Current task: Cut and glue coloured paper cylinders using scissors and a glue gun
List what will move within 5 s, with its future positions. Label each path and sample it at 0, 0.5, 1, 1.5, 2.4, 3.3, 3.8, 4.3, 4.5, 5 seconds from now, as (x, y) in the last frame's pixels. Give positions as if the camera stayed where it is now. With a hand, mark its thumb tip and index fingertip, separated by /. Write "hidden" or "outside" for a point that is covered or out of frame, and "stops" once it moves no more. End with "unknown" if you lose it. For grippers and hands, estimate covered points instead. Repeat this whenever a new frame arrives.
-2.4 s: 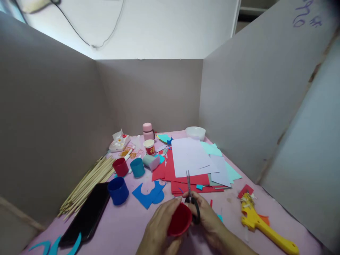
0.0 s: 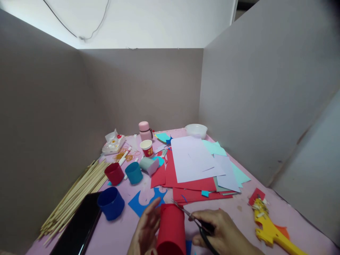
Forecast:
large red paper cylinder: (172, 229) (171, 232) (167, 229) (163, 228) (169, 227) (170, 230) (169, 234) stops
right hand: (190, 244)/(192, 235) (191, 245)/(185, 226) (192, 248)/(193, 236) (190, 243)/(183, 222) (190, 237)/(187, 227) (193, 239)/(188, 229) (195, 246)/(189, 231) (197, 244)/(193, 239) (198, 246)/(197, 244) (199, 241)/(192, 236)

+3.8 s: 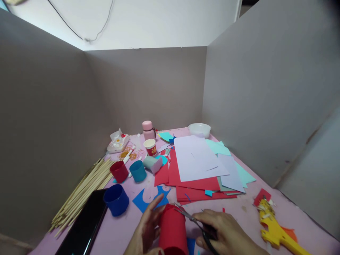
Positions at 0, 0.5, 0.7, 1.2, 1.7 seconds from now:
large red paper cylinder: (173, 230) (173, 231) (173, 230) (172, 232) (180, 237)
left hand: (155, 248)/(163, 197) (159, 252)/(164, 199) (157, 250)/(163, 199) (157, 251)/(164, 198) outside/(171, 202)
right hand: (199, 243)/(193, 229) (200, 242)/(197, 236) (202, 244)/(200, 242) (203, 239)/(195, 234) outside/(186, 214)

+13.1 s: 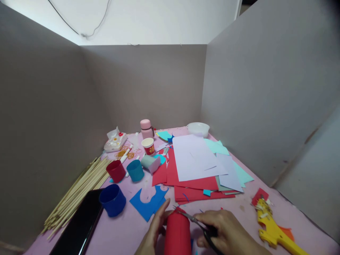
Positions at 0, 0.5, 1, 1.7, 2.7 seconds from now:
black-handled scissors: (198, 223) (198, 222) (198, 228) (204, 222) (206, 217)
right hand: (198, 246)/(196, 236) (200, 242)/(188, 219) (196, 254)/(185, 222) (198, 237)/(190, 209) (196, 231)/(191, 219)

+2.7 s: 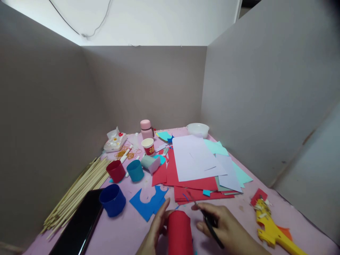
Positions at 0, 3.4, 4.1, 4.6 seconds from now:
large red paper cylinder: (180, 233) hidden hidden outside
black-handled scissors: (206, 217) (201, 204) (198, 206) (196, 205)
right hand: (195, 231)/(191, 219) (197, 207)/(187, 204) (201, 211)/(194, 190) (201, 213)/(193, 192)

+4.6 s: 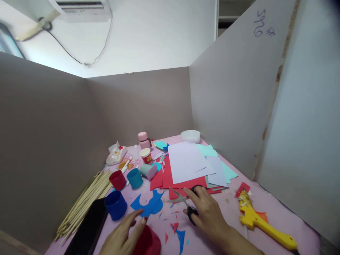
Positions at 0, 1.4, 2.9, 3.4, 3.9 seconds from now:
large red paper cylinder: (148, 242) (147, 249) (172, 213) (174, 223) (173, 223)
black-handled scissors: (186, 201) (189, 201) (193, 199) (192, 197) (188, 214)
left hand: (144, 216)/(145, 208) (141, 237)/(152, 226) (167, 209)/(168, 205) (160, 226)/(169, 205) (167, 216)/(164, 202)
right hand: (191, 208)/(183, 190) (190, 210)/(185, 194) (182, 212)/(185, 198) (185, 207)/(185, 199) (178, 236)/(179, 208)

